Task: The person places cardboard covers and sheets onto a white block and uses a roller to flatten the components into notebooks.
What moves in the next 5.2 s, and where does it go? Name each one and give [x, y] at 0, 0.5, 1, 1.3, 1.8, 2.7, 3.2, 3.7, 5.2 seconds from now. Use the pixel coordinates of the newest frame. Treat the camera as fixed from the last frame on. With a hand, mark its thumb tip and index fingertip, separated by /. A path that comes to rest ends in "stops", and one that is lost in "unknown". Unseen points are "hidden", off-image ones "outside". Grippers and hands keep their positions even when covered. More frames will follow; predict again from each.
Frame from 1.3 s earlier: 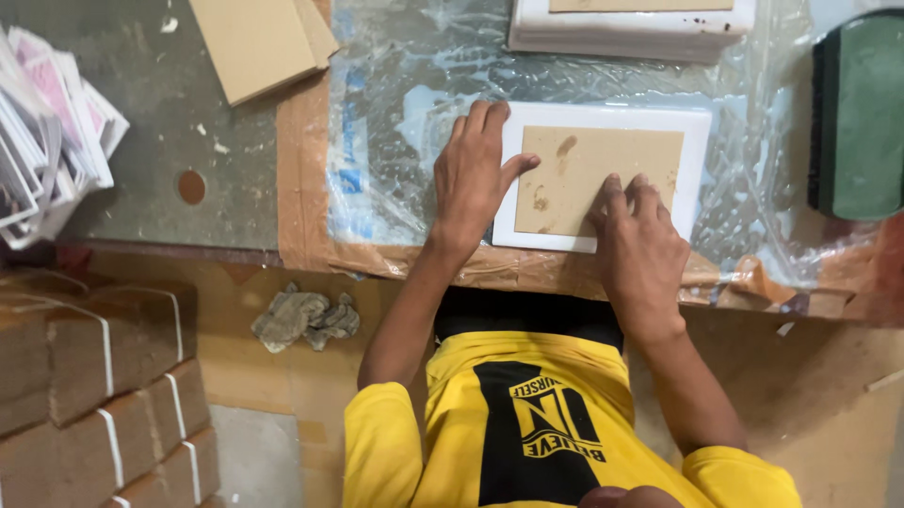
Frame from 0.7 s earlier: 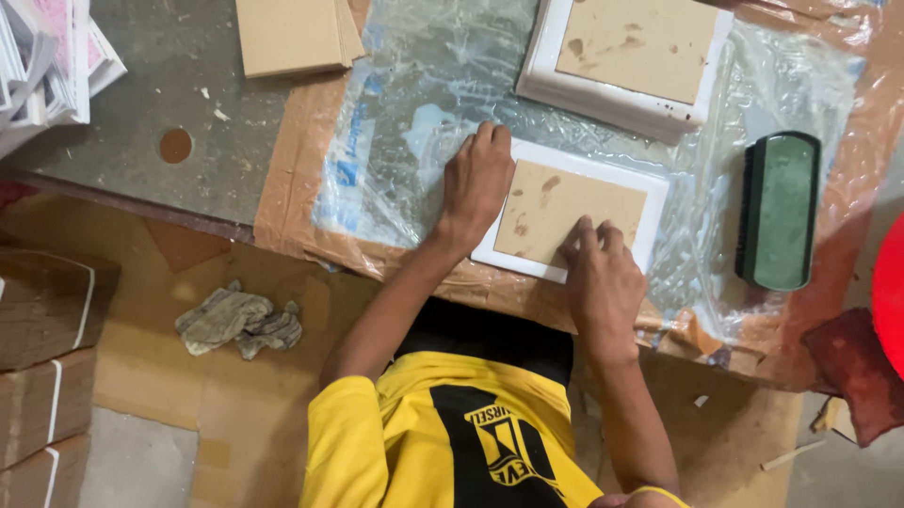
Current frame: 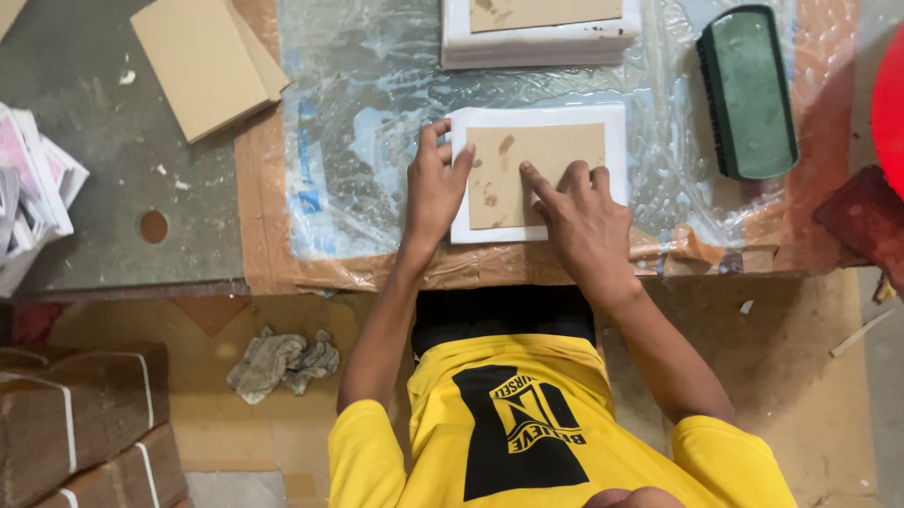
stained cardboard cover with white sheet: [537, 175] [573, 153] [594, 114] [569, 27] outside outside stops
green brush: [749, 93] [749, 93] [749, 93] [749, 93] [749, 93] [754, 36] [664, 103] [759, 164] [749, 129]
left hand: [473, 153]/[466, 136] [506, 190]/[484, 111] [530, 148]/[517, 68] [505, 75]/[486, 3] [483, 33]/outside [487, 211]/[481, 120] [479, 213]/[473, 125] [532, 202]/[558, 152] [276, 64]/[264, 44]
right hand: [538, 210]/[524, 169] [673, 173]/[688, 135] [652, 156]/[690, 63] [640, 68]/outside [627, 16]/outside [707, 92]/[774, 50] [618, 154]/[672, 83] [730, 164]/[785, 120] [624, 211]/[634, 182]

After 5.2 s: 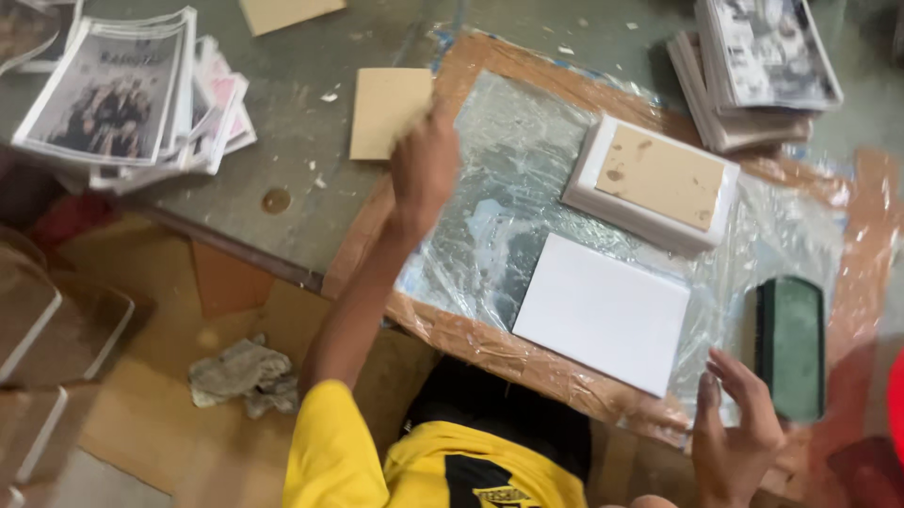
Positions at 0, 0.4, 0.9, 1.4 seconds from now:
tan cardboard cover: [393, 113] [647, 302] [655, 295] [658, 298]
left hand: [448, 135]/[443, 117] [559, 330]/[600, 311] [562, 335]/[600, 315] [565, 343]/[600, 322]
right hand: [703, 369]/[717, 347] [692, 359]/[700, 335] [665, 359]/[683, 327] [667, 359]/[684, 328]

